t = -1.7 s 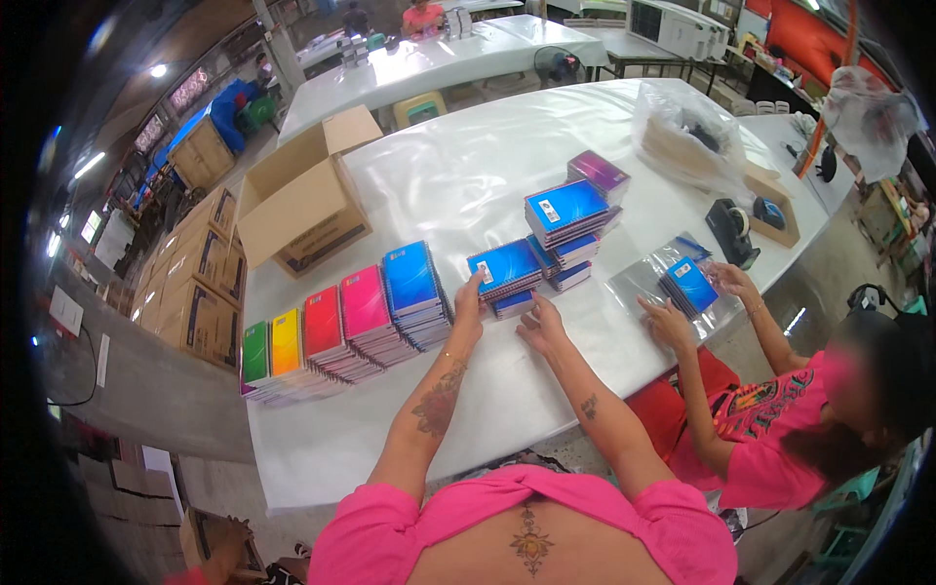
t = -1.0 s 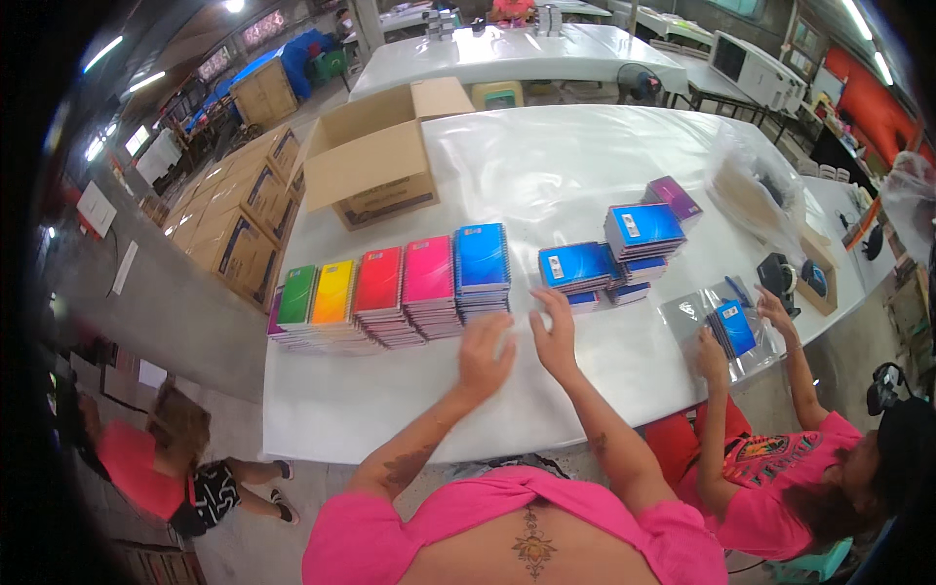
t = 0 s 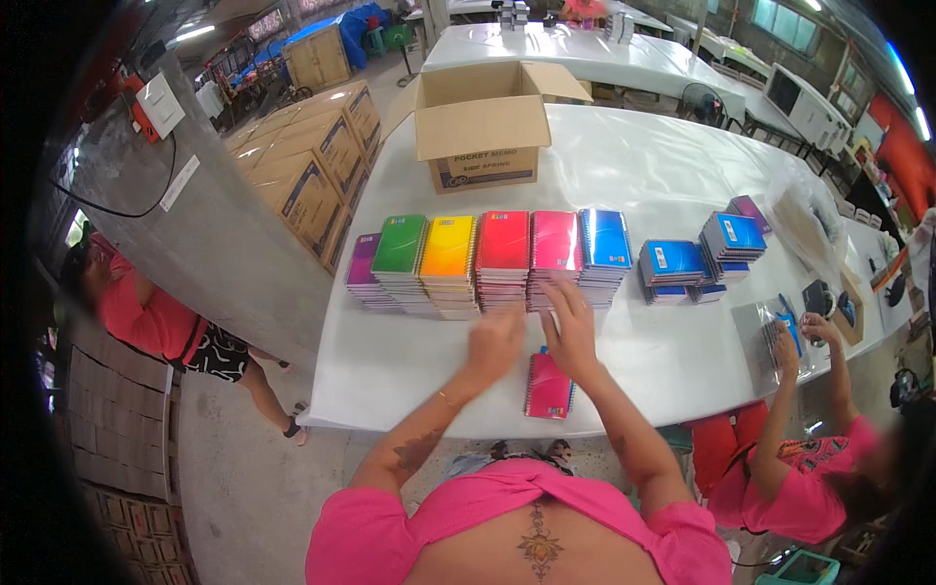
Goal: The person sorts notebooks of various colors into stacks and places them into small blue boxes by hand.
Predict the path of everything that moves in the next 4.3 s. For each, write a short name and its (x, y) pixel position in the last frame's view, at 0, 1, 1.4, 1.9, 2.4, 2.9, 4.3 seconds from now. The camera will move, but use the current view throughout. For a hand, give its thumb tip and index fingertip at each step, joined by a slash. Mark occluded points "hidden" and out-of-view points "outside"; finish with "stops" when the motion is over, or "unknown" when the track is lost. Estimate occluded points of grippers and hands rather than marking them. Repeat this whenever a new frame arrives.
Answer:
green spiral notebook: (399, 243) (399, 243) (414, 233) (547, 385) (539, 381) (539, 381) hidden
pink spiral notebook: (556, 240) (556, 240) (556, 240) (556, 240) (576, 274) (576, 412) hidden
red spiral notebook: hidden (503, 242) (503, 242) (503, 242) (490, 240) (558, 383) hidden
left hand: (521, 321)/(519, 306) (463, 271)/(450, 267) (409, 251)/(394, 236) (559, 356)/(574, 335) (466, 274)/(468, 254) (428, 284)/(416, 267) (533, 382)/(537, 339)
right hand: (547, 309)/(546, 285) (589, 375)/(591, 362) (581, 363)/(581, 350) (614, 293)/(622, 273) (591, 288)/(590, 272) (602, 366)/(602, 354) (541, 389)/(574, 349)

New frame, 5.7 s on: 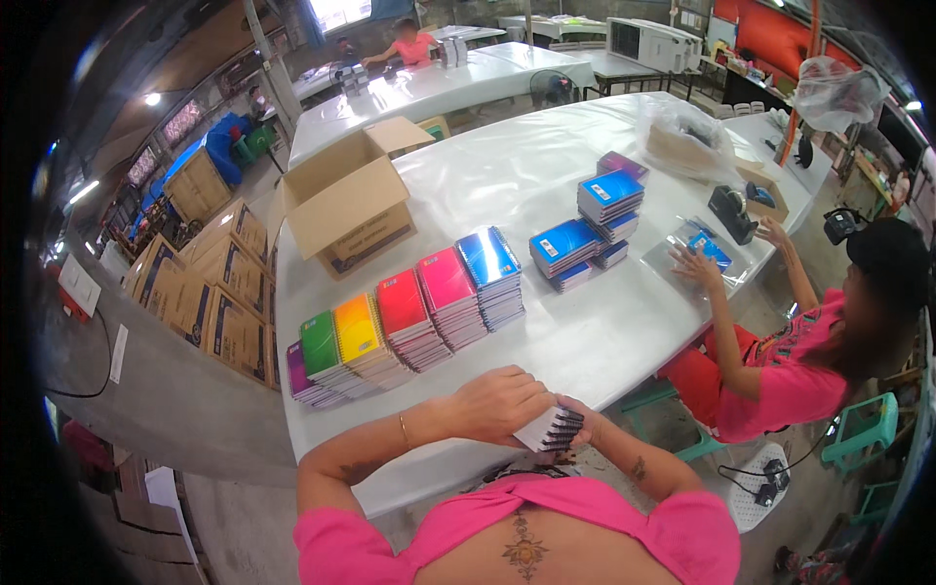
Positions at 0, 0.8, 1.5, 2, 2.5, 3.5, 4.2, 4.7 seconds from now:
notebook bundle with blue cover: (551, 427) (557, 228) stops
blue spiral notebook: (488, 256) (488, 256) (482, 259) (523, 382) (509, 417) hidden hidden hidden
blue spiral notebook: hidden hidden hidden (468, 258) (484, 385) (420, 420) stops
yellow spiral notebook: (357, 326) (357, 326) (357, 326) (357, 326) (357, 326) (346, 324) (445, 416) (469, 393)
red spiral notebook: (401, 301) (401, 301) (401, 301) (401, 301) (401, 301) (396, 317) (538, 336) (500, 397)
left hand: (525, 439)/(546, 398) (463, 375)/(452, 345) (457, 314)/(448, 292) (501, 280)/(509, 256) (467, 355)/(461, 341) (354, 352)/(348, 336) (432, 413)/(433, 402) (480, 420)/(485, 404)
right hand: (561, 386)/(533, 409) (568, 226)/(571, 233) (522, 278)/(512, 265) (544, 351)/(533, 349) (509, 373)/(504, 359) (425, 326)/(409, 315) (568, 357)/(565, 344) (492, 348)/(485, 326)

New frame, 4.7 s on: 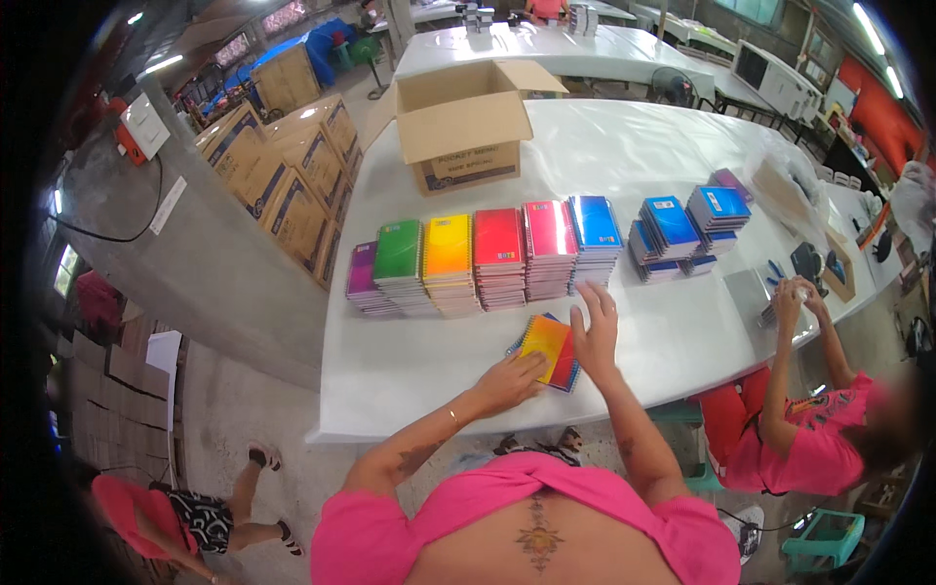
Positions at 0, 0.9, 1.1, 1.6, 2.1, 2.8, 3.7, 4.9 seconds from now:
yellow spiral notebook: (543, 345) (522, 332) (522, 332) (522, 332) (522, 332) hidden hidden hidden
green spiral notebook: (398, 249) (538, 370) (532, 375) (532, 375) (532, 375) (532, 375) (532, 375) hidden
yellow spiral notebook: (448, 244) (448, 244) (448, 244) (597, 321) (560, 362) (579, 350) (579, 350) hidden
green spiral notebook: hidden (399, 248) (399, 248) (399, 248) (422, 245) (558, 351) (558, 351) hidden
purple spiral notebook: (361, 268) (361, 268) (361, 268) (361, 268) (361, 268) (361, 268) (533, 280) hidden
left hand: (535, 376)/(547, 362) (566, 342)/(548, 340) (469, 279)/(466, 255) (416, 289)/(415, 260) (412, 284)/(414, 265) (514, 332)/(501, 306) (507, 276)/(513, 254) (556, 388)/(551, 339)
right hand: (579, 310)/(581, 285) (592, 328)/(592, 314) (592, 343)/(591, 330) (615, 322)/(619, 301) (577, 363)/(595, 343) (588, 353)/(604, 338) (595, 347)/(599, 342) (547, 390)/(578, 349)

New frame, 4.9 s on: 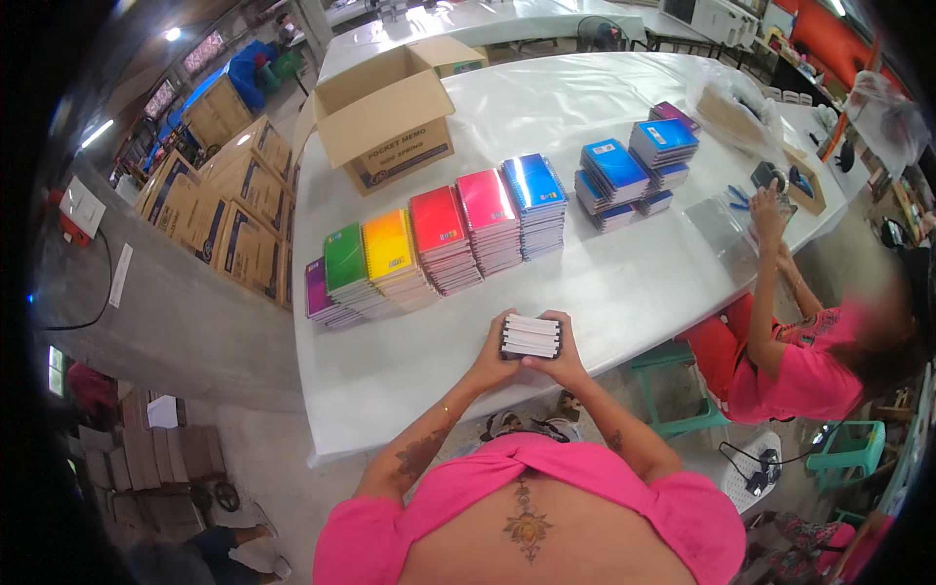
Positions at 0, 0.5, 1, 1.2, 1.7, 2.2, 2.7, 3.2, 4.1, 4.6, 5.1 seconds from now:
notebook bundle with blue cover: (531, 336) (539, 331) (549, 337) (561, 335) (563, 333) (628, 270) (631, 182) (611, 153) stops
pair of blue spiral notebooks: (532, 183) (532, 183) (532, 183) (532, 183) (532, 183) (532, 183) (532, 183) (532, 183) (529, 175) (535, 329) (524, 343)
left hand: (530, 359)/(514, 311) (535, 349)/(519, 285) (547, 361)/(535, 320) (556, 363)/(553, 314) (561, 360)/(564, 302) (598, 293)/(625, 272) (598, 185)/(599, 189) (583, 152)/(579, 159) (532, 222)/(531, 196) (531, 379)/(536, 353) (340, 278)/(321, 280)
right hand: (520, 364)/(543, 316) (526, 358)/(550, 314) (532, 368)/(549, 315) (538, 369)/(560, 316) (538, 359)/(553, 320) (656, 252)/(618, 252) (667, 163)/(656, 163) (677, 242)/(666, 242) (548, 192)/(555, 168) (554, 329)/(560, 303) (472, 291)/(467, 266)

